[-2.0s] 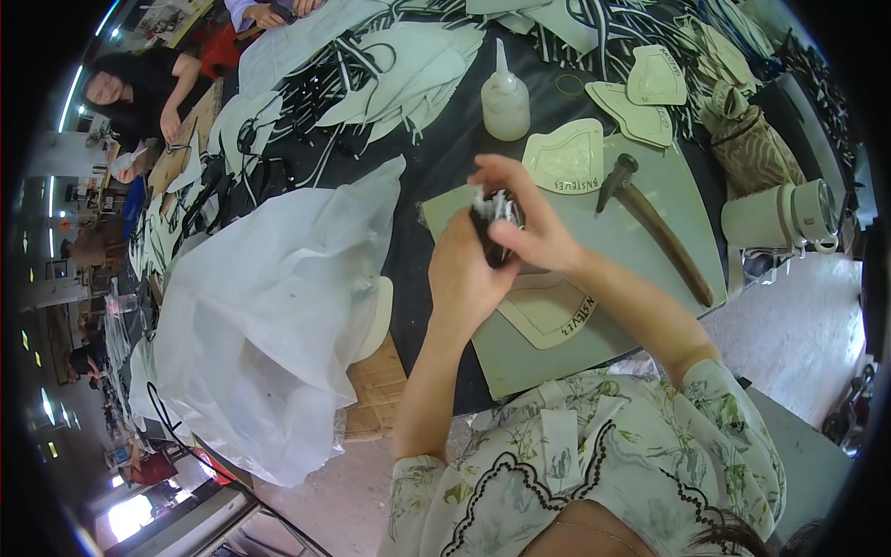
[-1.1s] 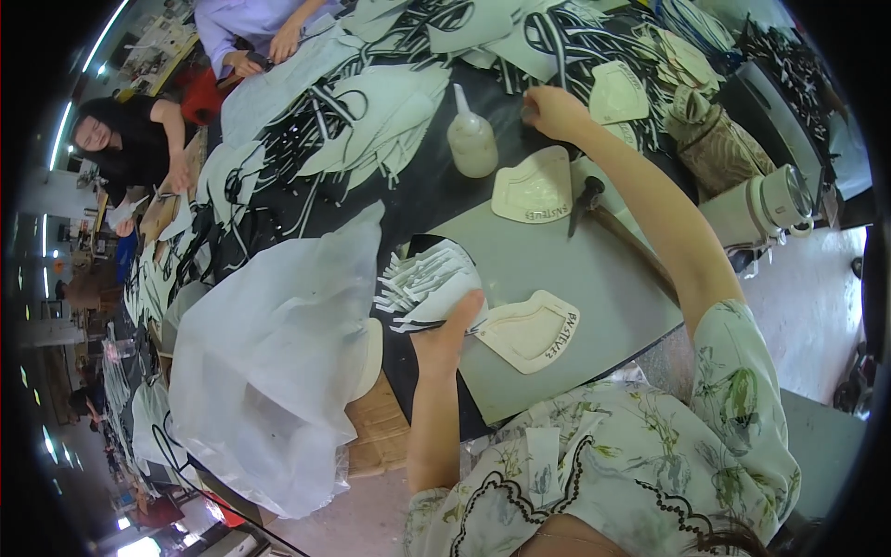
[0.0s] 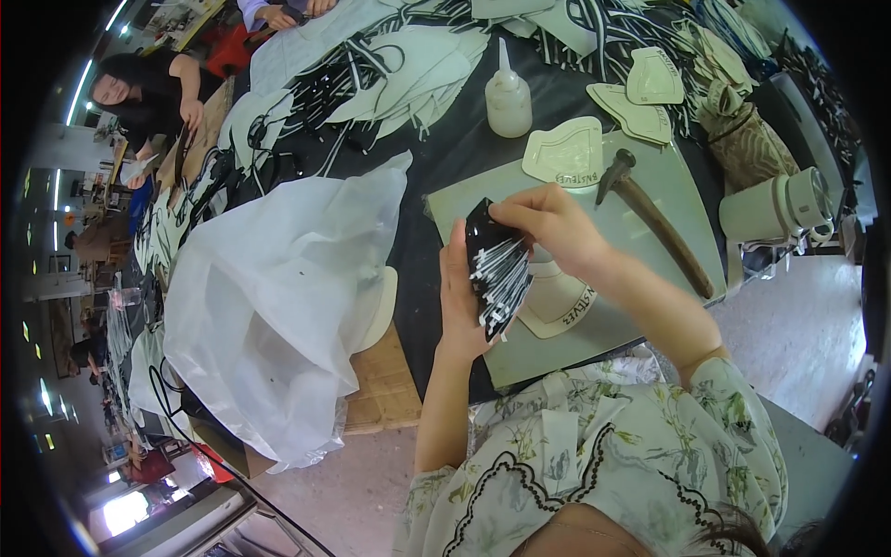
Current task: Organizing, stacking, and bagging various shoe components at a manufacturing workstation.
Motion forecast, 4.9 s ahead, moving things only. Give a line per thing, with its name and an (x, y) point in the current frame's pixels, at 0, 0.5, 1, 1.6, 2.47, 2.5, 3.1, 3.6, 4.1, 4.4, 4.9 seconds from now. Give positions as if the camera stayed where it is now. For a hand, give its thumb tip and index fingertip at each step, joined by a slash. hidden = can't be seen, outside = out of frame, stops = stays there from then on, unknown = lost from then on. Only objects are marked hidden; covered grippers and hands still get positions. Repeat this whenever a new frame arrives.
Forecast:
stack of black-and-white shoe pieces: (497, 267) (462, 255) (479, 232) (518, 254) (479, 287) (478, 284) (512, 198) (523, 264) (519, 300) (512, 275) (477, 241)
yellow rubber band: hidden hidden hidden hidden (481, 283) (481, 292) (513, 276) (535, 265) (525, 286) (511, 275) (485, 234)
left hand: (518, 286)/(461, 225) (513, 284)/(461, 211) (527, 286)/(479, 210) (453, 243)/(472, 249) (538, 325)/(498, 236) (538, 336)/(505, 252) (478, 278)/(436, 255) (492, 284)/(485, 226) (520, 322)/(515, 259) (523, 315)/(505, 262) (507, 260)/(480, 232)
right hand: (492, 214)/(493, 236) (501, 200)/(498, 219) (488, 252)/(478, 200) (562, 224)/(489, 243) (494, 297)/(492, 251) (494, 280)/(495, 234) (532, 175)/(504, 186) (530, 232)/(504, 252) (507, 251)/(486, 267) (533, 238)/(478, 227) (497, 255)/(501, 213)

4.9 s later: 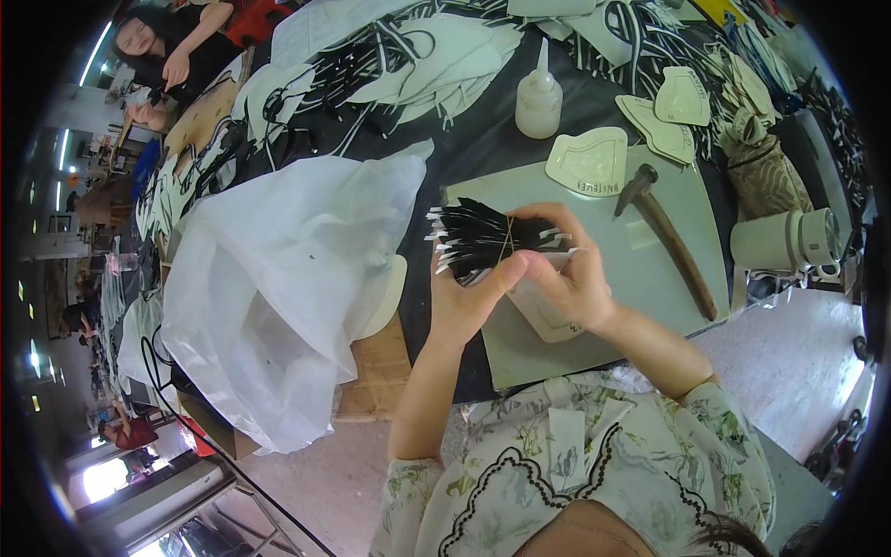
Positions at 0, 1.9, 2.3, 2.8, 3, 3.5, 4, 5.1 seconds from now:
stack of black-and-white shoe pieces: (494, 241) (517, 205) (528, 194) (519, 204) (513, 210) (523, 201) (519, 209) (501, 236)
yellow rubber band: (508, 237) (523, 217) (536, 207) (527, 218) (526, 226) (532, 214) (526, 224) (519, 241)
left hand: (523, 263)/(497, 232) (495, 250)/(500, 247) (494, 266)/(489, 263) (498, 246)/(502, 253) (495, 263)/(493, 265) (499, 255)/(500, 252) (488, 249)/(495, 252) (499, 275)/(453, 209)
right hand: (514, 258)/(521, 215) (534, 216)/(549, 198) (555, 195)/(548, 186) (540, 216)/(550, 202) (542, 215)/(541, 202) (549, 201)/(550, 195) (544, 216)/(551, 201) (523, 279)/(529, 213)

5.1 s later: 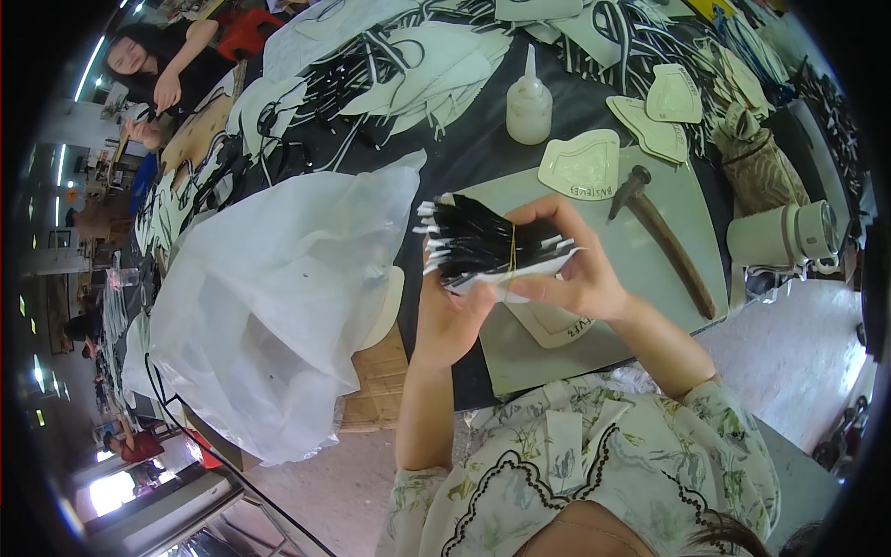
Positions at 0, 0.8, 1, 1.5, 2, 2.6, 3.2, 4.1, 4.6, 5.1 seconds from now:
large translucent white plastic bag: (274, 302) (270, 307) (283, 301) (334, 199) (241, 259) (327, 295) (325, 305) (331, 320) stops
open cardboard box with black contents: hidden (187, 400) (187, 400) (187, 400) (187, 400) (187, 400) (186, 392) (181, 382) (168, 393) (172, 388)
crumpled white plastic bag: hidden (193, 252) (193, 252) (193, 252) (193, 252) (193, 252) (193, 252) (202, 247) (210, 242) (213, 227)
left hand: (493, 286)/(446, 221) (310, 356)/(267, 341) (333, 245)/(311, 230) (355, 394)/(273, 392) (177, 309)/(153, 281) (308, 312)/(260, 255) (252, 412)/(244, 422) (222, 471)/(210, 471) (204, 470)/(194, 468) (210, 469)/(199, 467)
right hand: (517, 288)/(521, 223) (290, 227)/(296, 219) (326, 209)/(337, 215) outside (250, 44)/(249, 53) (296, 296)/(245, 240) (269, 271)/(242, 240) (231, 281)/(226, 280) (214, 208)/(214, 205) (237, 169)/(242, 163)

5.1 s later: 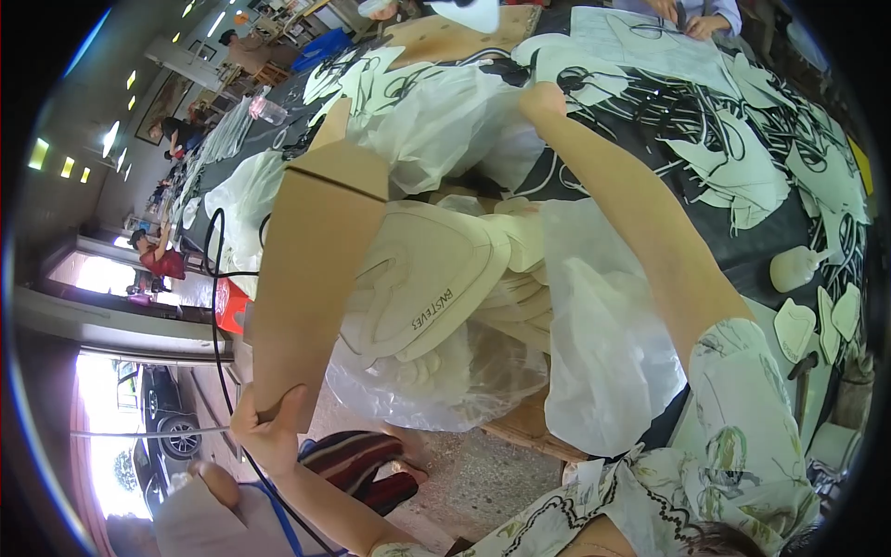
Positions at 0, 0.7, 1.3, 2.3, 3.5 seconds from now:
open cardboard box with black contents: (313, 265) (300, 262) (382, 271) (363, 281) (363, 281)
crumpled white plastic bag: (445, 128) (468, 87) (472, 99) (509, 124) (555, 176)
left hand: (296, 390)/(279, 380) (293, 382)/(282, 381) (410, 385)/(390, 385) (585, 247)/(571, 214) (508, 220)/(501, 186)
right hand: (523, 99)/(526, 97) (525, 52)/(525, 47) (548, 59)/(545, 48) (528, 28)/(535, 41) (570, 94)/(558, 92)

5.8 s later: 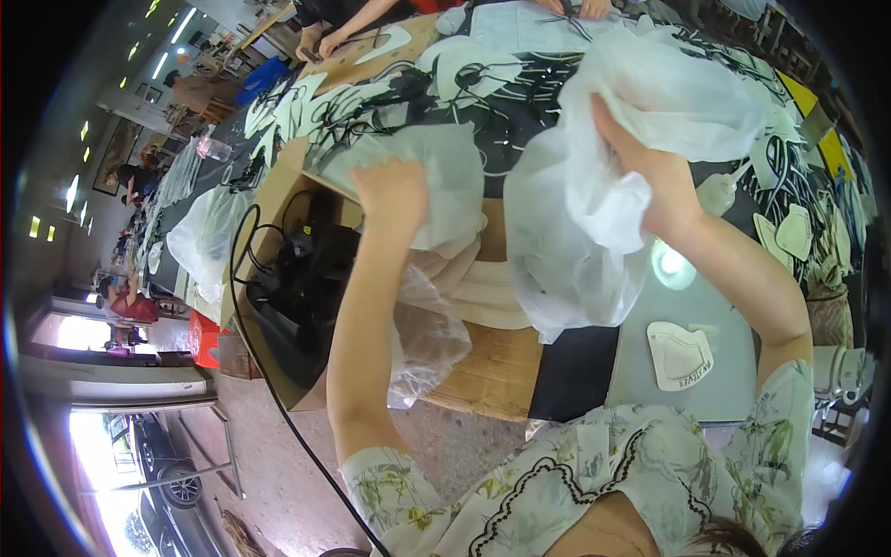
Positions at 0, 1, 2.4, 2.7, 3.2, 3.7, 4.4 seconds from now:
large translucent white plastic bag: (613, 181) (569, 279) (688, 376) (671, 366) (690, 316) (655, 285) (550, 247)
bundle of black shoe pieces: hidden hidden hidden (521, 255) (522, 250) (540, 215) (810, 192)
left hand: (405, 186)/(411, 167) (483, 253)/(485, 231) (573, 379)/(591, 334) (518, 271)/(530, 210) (529, 279)/(524, 208) (538, 264)/(515, 209) (552, 276)/(550, 272)
right hand: (592, 151)/(584, 92) (709, 310)/(712, 279) (746, 301)/(722, 304) (715, 312)/(698, 312) (729, 227)/(713, 227) (701, 158)/(703, 133) (809, 246)/(811, 189)

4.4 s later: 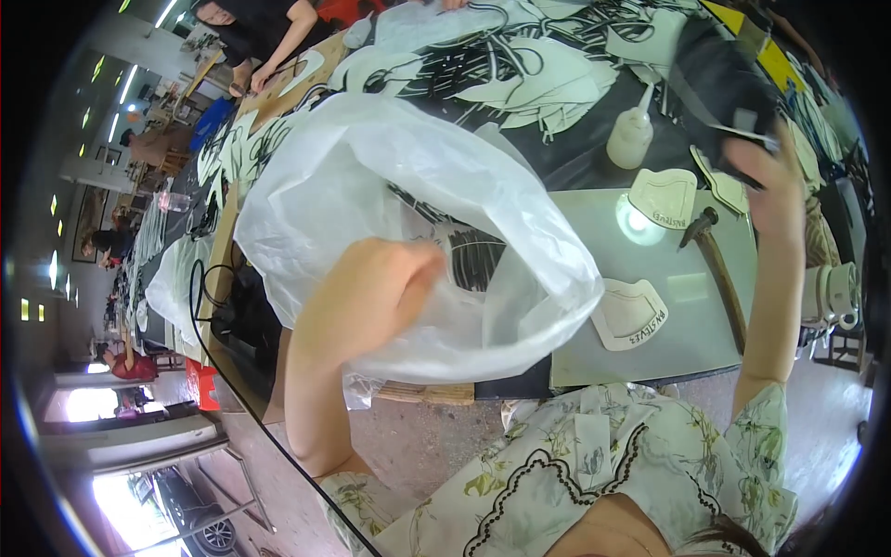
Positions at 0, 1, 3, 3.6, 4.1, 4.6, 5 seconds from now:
large translucent white plastic bag: (418, 237) (408, 237) (373, 245) (373, 245) (432, 239) (320, 200) (407, 198)
bundle of black shoe pieces: (724, 91) hidden (550, 147) stops
black-and-white bundle with white tie: (420, 209) hidden (376, 409) (658, 72) (615, 125) (497, 182) (478, 187)
left hand: (419, 265)/(423, 261) (418, 199)/(431, 170) (353, 452)/(347, 330) (416, 541)/(184, 342) (397, 264)/(368, 214) (201, 129)/(201, 127) (410, 188)/(387, 167)
right hand: (735, 152)/(723, 85) (486, 192)/(473, 145) (519, 331)/(474, 190) (780, 170)/(617, 43) (644, 156)/(636, 87) (520, 225)/(501, 145) (492, 219)/(464, 155)

